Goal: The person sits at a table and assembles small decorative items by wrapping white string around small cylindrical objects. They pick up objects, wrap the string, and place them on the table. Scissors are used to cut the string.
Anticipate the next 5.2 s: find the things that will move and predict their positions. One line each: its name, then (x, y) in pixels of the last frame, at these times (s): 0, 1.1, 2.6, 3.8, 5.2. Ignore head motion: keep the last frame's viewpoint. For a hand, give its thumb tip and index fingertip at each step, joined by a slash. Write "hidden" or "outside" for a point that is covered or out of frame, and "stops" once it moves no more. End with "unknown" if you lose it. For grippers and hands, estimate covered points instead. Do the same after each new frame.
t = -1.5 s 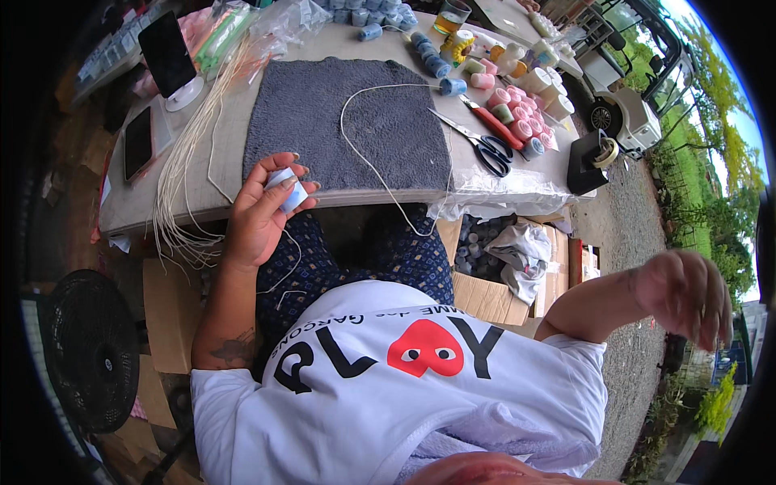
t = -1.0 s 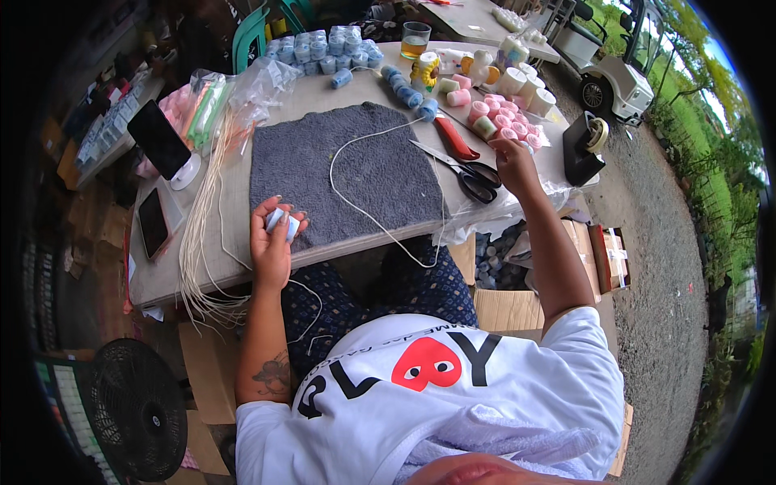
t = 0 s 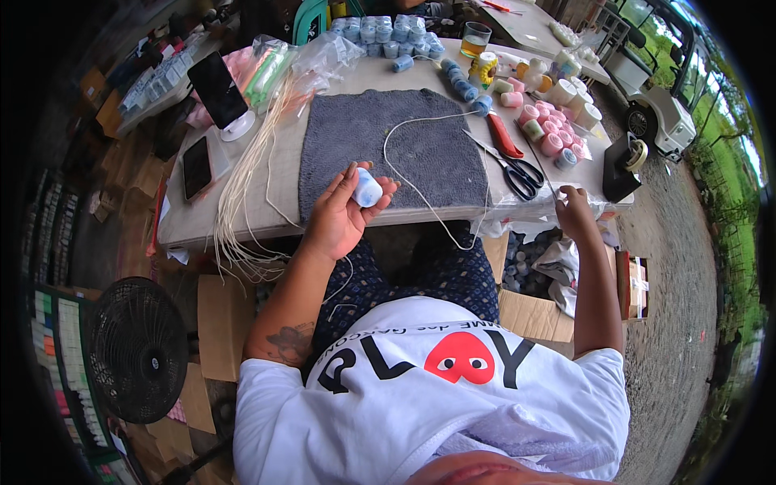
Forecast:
light blue cylindrical candle: (366, 188) (368, 180) (380, 183) (394, 194) (393, 195)
long white wick string: (394, 170) (409, 189) (391, 140) stops
left hand: (348, 168)/(370, 165) (354, 163)/(355, 148) (353, 164)/(379, 165) (376, 184)/(389, 167) (384, 191)/(390, 166)
right hand: (562, 201)/(562, 188) (499, 264)/(485, 247) (440, 222)/(436, 211) (424, 224)/(425, 211) (425, 220)/(426, 205)

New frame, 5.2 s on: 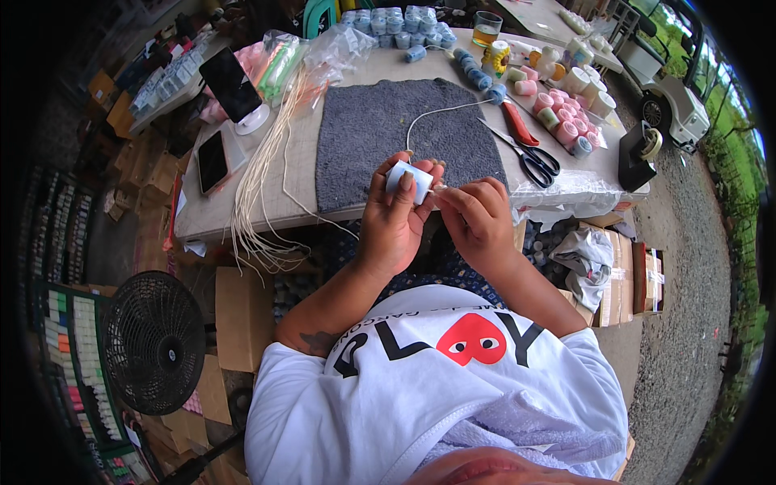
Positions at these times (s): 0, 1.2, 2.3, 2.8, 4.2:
light blue cylindrical candle: (410, 182) (418, 189) (430, 203) (445, 93) (469, 113)
long white wick string: (411, 126) (409, 129) (421, 124) (280, 162) (393, 131)
left hand: (401, 178)/(407, 154) (424, 192)/(412, 159) (405, 197)/(435, 179) (81, 376)/(59, 351) (383, 142)/(387, 127)
right hand: (442, 207)/(443, 191) (447, 208)/(443, 192) (421, 238)/(428, 179) (451, 104)/(442, 83) (536, 248)/(539, 242)

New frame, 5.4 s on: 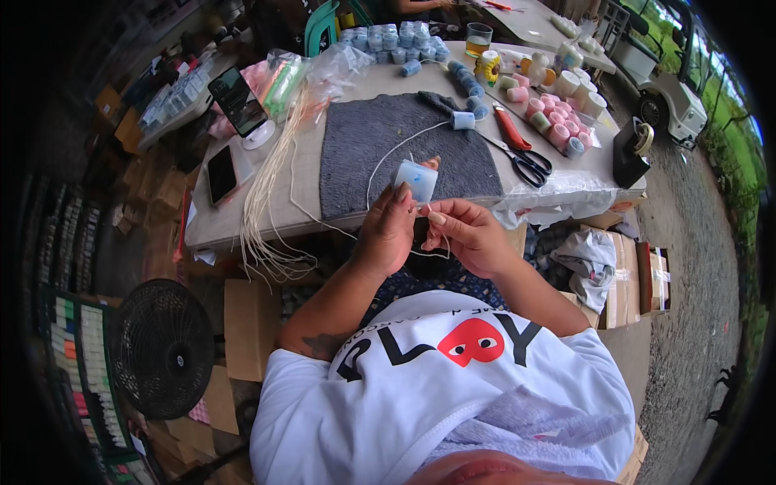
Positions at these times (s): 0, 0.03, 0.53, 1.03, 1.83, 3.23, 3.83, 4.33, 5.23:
light blue cylindrical candle: (416, 182) (412, 178) (389, 168) (391, 168) (418, 187) (448, 94) (420, 103) stops
long white wick string: (373, 172) (374, 172) (417, 225) (419, 228) (388, 162) (295, 152) (377, 143) (375, 134) (375, 140)
left hand: (401, 187)/(423, 161) (390, 182)/(420, 160) (357, 165)/(407, 163) (362, 166)/(404, 162) (401, 185)/(424, 174) (96, 346)/(76, 296) (368, 175)/(376, 160) (394, 162)/(391, 149) (395, 159)/(399, 156)
right hand: (438, 215)/(424, 212) (443, 213)/(430, 211) (454, 211)/(457, 211) (450, 216)/(453, 214) (451, 215)/(450, 212) (446, 102)/(449, 80) (568, 227)/(557, 217) (506, 276)/(511, 264) (535, 238)/(531, 238)

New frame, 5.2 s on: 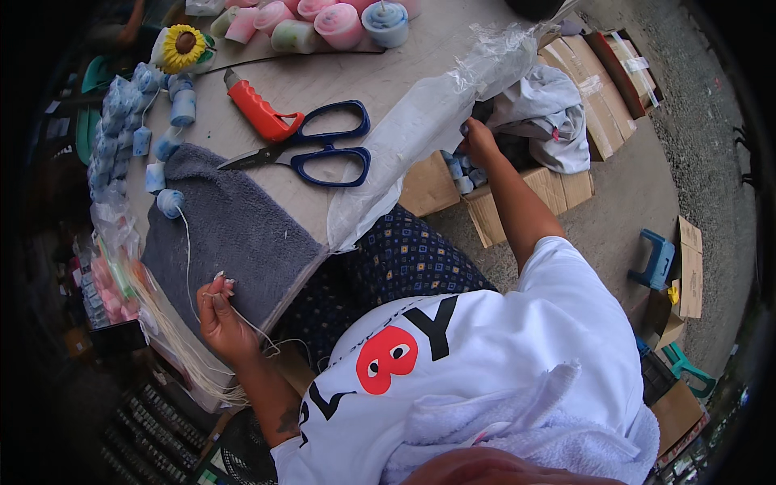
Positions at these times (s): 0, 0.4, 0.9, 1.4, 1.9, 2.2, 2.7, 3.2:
light blue cylindrical candle: hidden (443, 188) (243, 397) (198, 384) (202, 380) (205, 378) (219, 369) (238, 347)
long white wick string: (189, 285) (200, 306) (200, 306) (276, 327) (193, 318) (192, 322) (224, 344) (246, 303)
red utility knife: (259, 109) (259, 109) (259, 109) (259, 109) (259, 109) (259, 109) (259, 109) (221, 98)
left hand: (214, 293)/(215, 276) (269, 301)/(266, 286) (274, 398)/(223, 384) (192, 405)/(190, 356) (192, 393)/(205, 361) (196, 394)/(205, 356) (214, 380)/(199, 352) (235, 366)/(228, 328)
right hand: (456, 119)/(452, 119) (448, 159)/(431, 189) (243, 375)/(244, 362) (251, 385)/(251, 377) (253, 397)/(240, 396) (259, 395)/(241, 398) (158, 254)/(133, 225) (273, 96)/(257, 61)

